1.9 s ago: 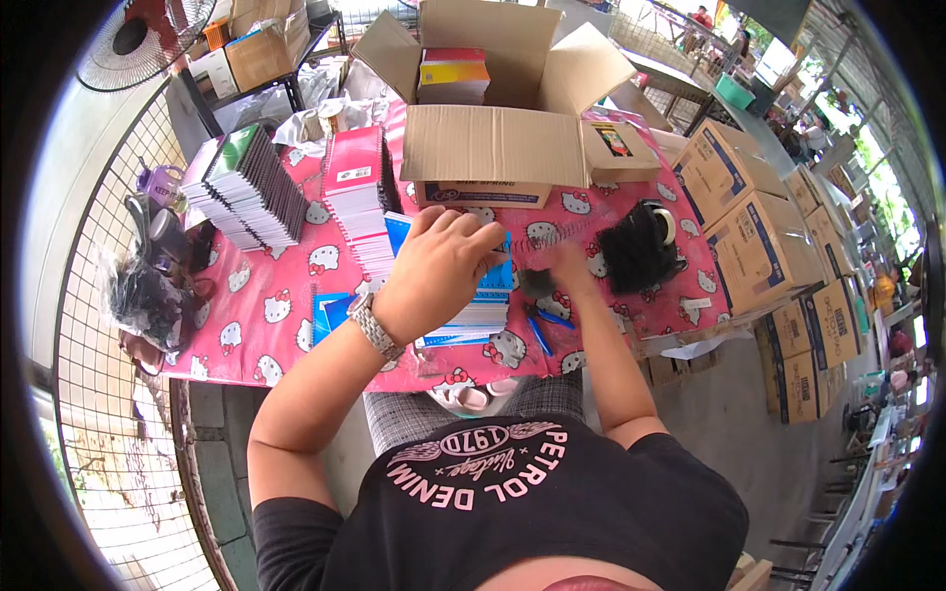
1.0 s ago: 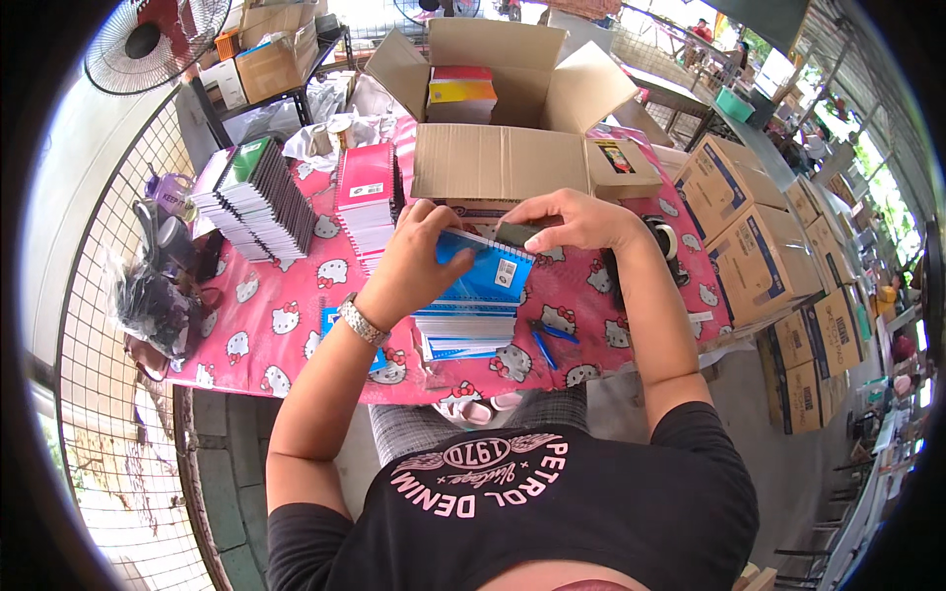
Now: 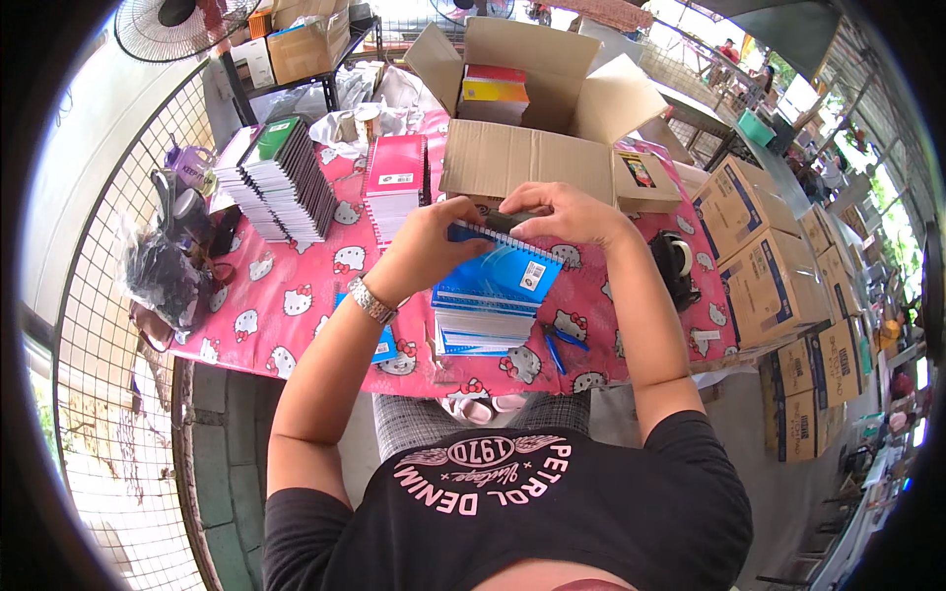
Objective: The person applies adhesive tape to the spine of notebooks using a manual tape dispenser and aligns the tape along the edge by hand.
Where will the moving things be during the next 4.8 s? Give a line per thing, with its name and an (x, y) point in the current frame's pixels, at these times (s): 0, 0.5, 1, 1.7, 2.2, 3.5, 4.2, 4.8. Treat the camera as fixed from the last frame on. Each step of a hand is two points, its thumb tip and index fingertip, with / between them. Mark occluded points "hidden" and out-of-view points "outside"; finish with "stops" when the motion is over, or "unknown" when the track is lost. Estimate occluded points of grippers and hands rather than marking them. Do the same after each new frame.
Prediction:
blue notebook: (506, 267) (509, 244) (482, 234) (484, 228) (476, 247) (391, 226) (354, 314) (353, 319)
blue notebook: hidden hidden hidden hidden hidden (488, 276) (488, 276) (508, 268)
dark green rubber pad: (510, 222) (567, 311) stops
black spiral coil: (510, 239) (513, 222) (477, 222) (481, 211) (466, 231) (395, 216) (334, 312) (332, 316)
left hand: (484, 248)/(479, 227) (487, 224)/(468, 217) (483, 234)/(465, 223) (468, 234)/(452, 234) (476, 241)/(466, 234) (385, 275)/(378, 257) (393, 342)/(357, 311) (503, 307)/(512, 285)
right hand: (523, 227)/(507, 212) (572, 270)/(598, 247) (500, 235)/(483, 208) (477, 227)/(480, 214) (481, 213)/(485, 220) (396, 280)/(384, 277) (617, 299)/(623, 293) (614, 290)/(620, 288)

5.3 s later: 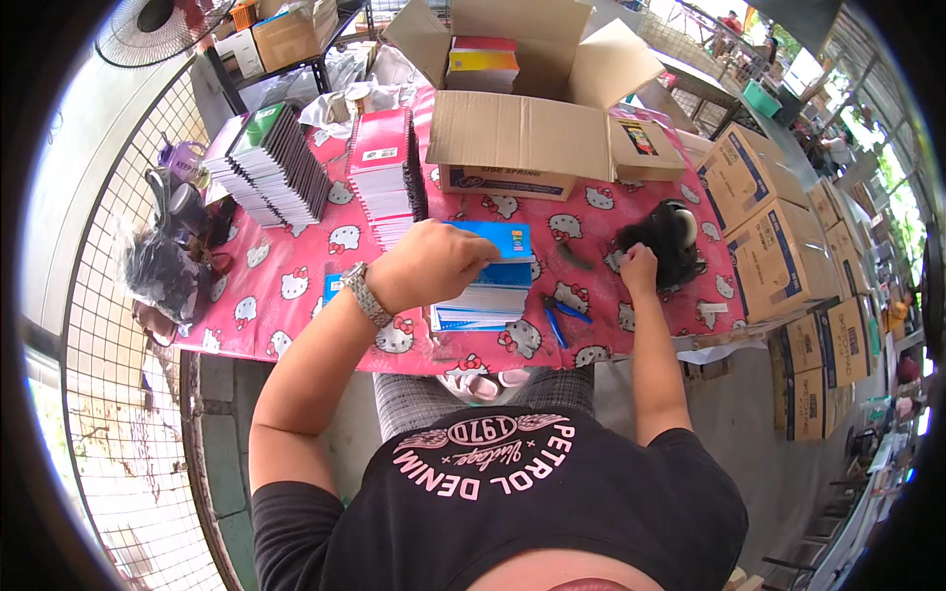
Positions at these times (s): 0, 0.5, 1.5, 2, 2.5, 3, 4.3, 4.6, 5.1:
blue notebook: (495, 241) (507, 255) (475, 241) (490, 251) (506, 250) (500, 248) (490, 208) (461, 164) (344, 305)
dark green rubber pad: (573, 257) (573, 257) (549, 244) (544, 241) (536, 213) (534, 192) hidden (554, 279) (554, 279)
black spiral coil: (618, 251) (547, 242) (549, 250) (562, 264) (566, 238) (510, 223) (482, 187) (463, 157) (388, 226)
left hand: (479, 264)/(488, 258) (499, 247)/(498, 226) (521, 262)/(524, 237) (504, 248)/(478, 217) (485, 237)/(480, 209) (475, 232)/(471, 205) (460, 221)/(454, 215) (439, 227)/(430, 195) (315, 248)/(315, 241)
right hand: (624, 252)/(625, 248) (550, 244)/(542, 221) (555, 246)/(548, 218) (534, 249)/(547, 241) (553, 229)/(526, 202) (542, 201)/(501, 186) (472, 221)/(479, 213) (447, 228)/(457, 222) (586, 209)/(586, 200)

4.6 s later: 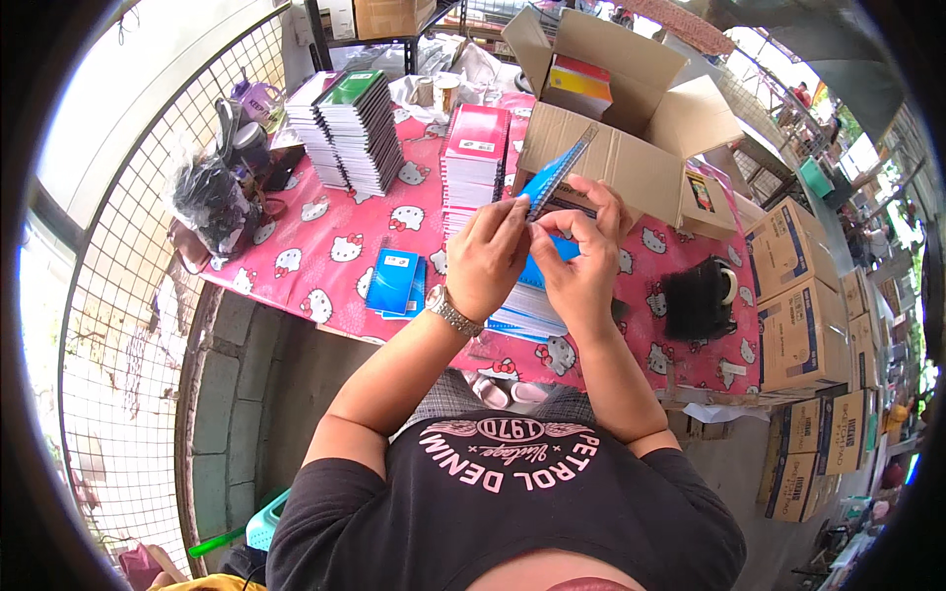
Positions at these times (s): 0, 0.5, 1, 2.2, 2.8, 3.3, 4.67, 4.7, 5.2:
blue notebook: (551, 176) (417, 271) stops
blue notebook: (554, 262) (554, 262) (554, 262) (580, 270) (549, 253) (576, 270) (562, 263) (563, 261) (581, 236)
dark green rubber pad: (618, 310) (618, 310) (618, 310) (618, 310) (618, 310) (621, 239) (577, 221) (568, 221) (616, 282)
black spiral coil: (563, 170) (480, 214) (397, 263) (397, 263) (397, 263) hidden hidden hidden hidden
black spiral coil: hidden hidden (658, 303) (651, 263) (624, 263) (648, 287) (578, 240) (577, 238) (590, 213)
left hand: (524, 228)/(527, 197) (389, 216)/(389, 211) (540, 282)/(551, 257) (588, 254)/(576, 242) (587, 272)/(596, 250) (575, 269)/(568, 239) (541, 237)/(542, 212) (539, 236)/(540, 211) (541, 227)/(537, 213)
right hand: (535, 231)/(545, 228) (648, 246)/(650, 239) (656, 307)/(661, 309) (620, 269)/(617, 245) (607, 273)/(610, 248) (621, 250)/(605, 233) (592, 236)/(567, 211) (585, 236)/(566, 214) (580, 349)/(601, 328)

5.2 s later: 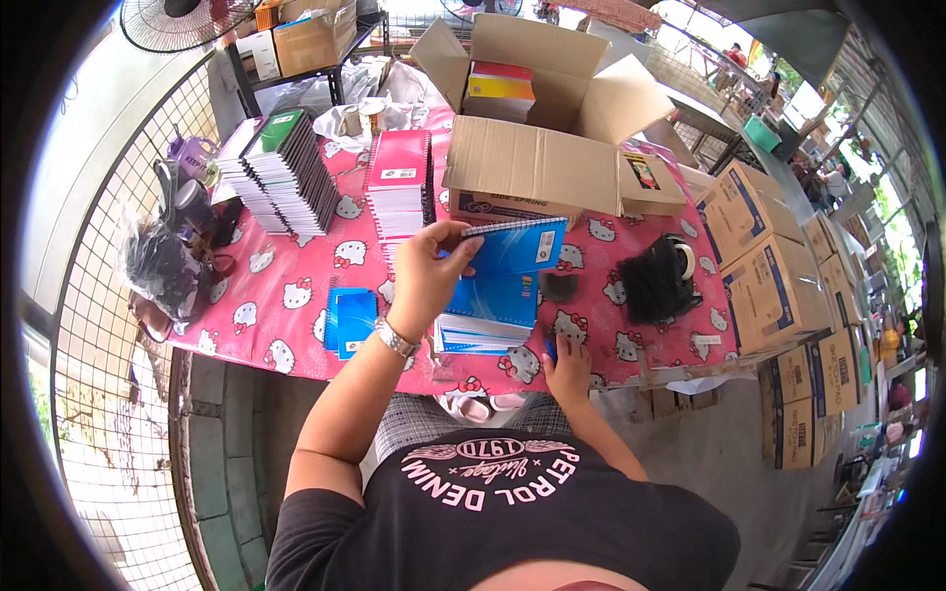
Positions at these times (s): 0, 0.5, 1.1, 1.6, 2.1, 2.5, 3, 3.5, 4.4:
blue notebook: (514, 247) (514, 217) (401, 240) (349, 320) stops
blue notebook: hidden hidden (493, 285) (493, 285) (493, 285) (506, 270) (490, 274) (481, 277) (509, 276)
dark green rubber pad: (559, 287) (559, 287) (559, 287) (559, 287) (559, 287) (559, 287) (559, 287) (559, 287) (561, 249)
blue-handled pliers: (551, 349) (508, 287) (545, 294) (548, 350) stops
black spiral coil: (514, 225) (522, 209) (386, 228) (330, 312) stops
black spiral coil: hidden hidden hidden hidden (619, 270) (560, 262) (552, 274) (555, 281) (562, 276)
left hand: (475, 244)/(470, 230) (472, 259)/(478, 240) (367, 277)/(356, 270) (339, 323)/(330, 316) (500, 310)/(514, 298) (519, 266)/(527, 254) (518, 277)/(528, 260) (529, 292)/(531, 268) (520, 284)/(501, 254)
right hand: (545, 352)/(563, 326) (512, 314)/(519, 259) (534, 313)/(537, 271) (588, 304)/(599, 298) (622, 271)/(618, 259) (567, 270)/(567, 249) (563, 294)/(559, 278) (566, 237)/(555, 228) (565, 251)/(531, 236)

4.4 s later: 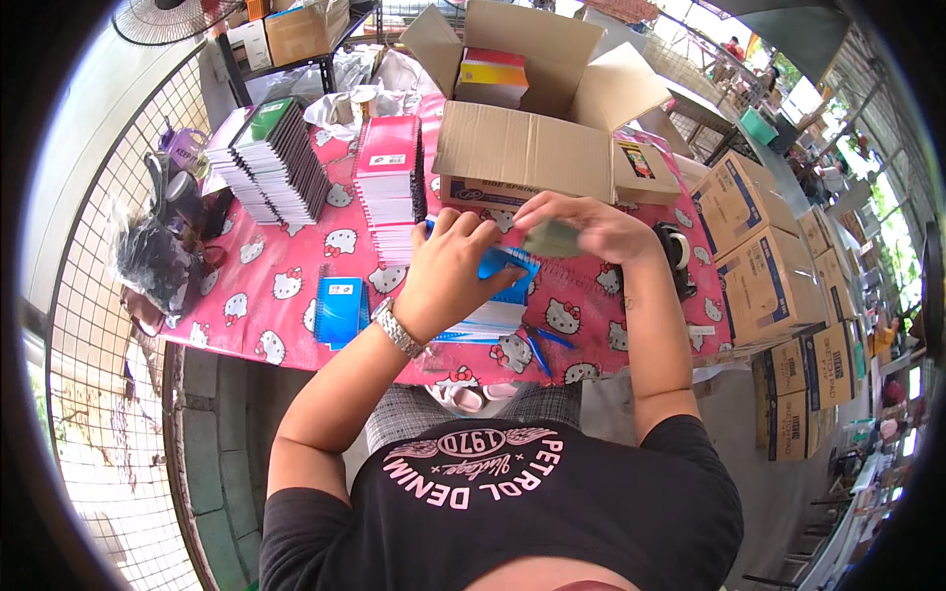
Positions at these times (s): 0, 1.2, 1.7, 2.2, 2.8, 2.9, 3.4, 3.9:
blue notebook: (500, 266) (497, 266) (497, 256) (505, 240) (498, 230) (487, 209) (345, 319) (345, 308)
dark green rubber pad: (553, 238) (509, 218) (500, 211) (559, 285) stops
blue-handled pliers: (540, 341) (540, 341) (540, 341) (542, 341) (485, 280) (481, 287) (546, 335) (554, 339)
black spiral coil: (554, 266) (507, 242) (509, 236) (509, 217) (493, 219) (496, 200) (391, 259) (326, 300)
left hand: (512, 274)/(492, 243) (474, 243)/(467, 221) (463, 238)/(454, 219) (469, 232)/(458, 226) (450, 253)/(449, 238) (443, 250)/(446, 234) (342, 270)/(339, 276) (445, 287)/(453, 265)
right hand: (557, 240)/(522, 225) (526, 223)/(485, 206) (511, 223)/(505, 215) (537, 349)/(550, 324) (480, 299)/(488, 253) (479, 307)/(479, 268) (539, 341)/(549, 320) (607, 293)/(615, 286)

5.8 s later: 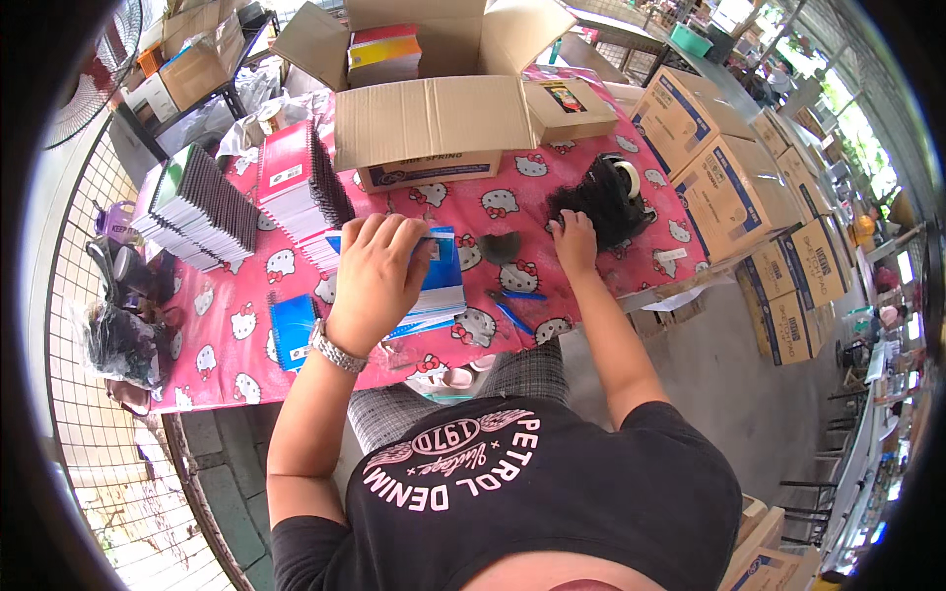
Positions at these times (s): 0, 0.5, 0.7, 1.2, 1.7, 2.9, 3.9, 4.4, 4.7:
dark green rubber pad: (500, 247) (500, 247) (500, 247) (500, 247) (500, 247) (495, 228) (450, 203) (470, 172) (479, 159)
black spiral coil: hidden (561, 208) (503, 213) (489, 217) (470, 233) (517, 271) (463, 235) (447, 214) (434, 223)
left hand: (424, 245)/(423, 232) (425, 241)/(426, 226) (433, 238)/(433, 218) (428, 244)/(426, 230) (429, 244)/(427, 231) (436, 248)/(411, 226) (403, 249)/(391, 220) (407, 230)/(393, 208) (400, 236)/(388, 215)
right hand: (554, 224)/(563, 214) (561, 201)/(560, 188) (488, 217)/(477, 198) (491, 214)/(477, 204) (478, 236)/(467, 228) (479, 241)/(488, 215) (493, 204)/(428, 196) (484, 236)/(492, 220) (504, 149)/(457, 154)

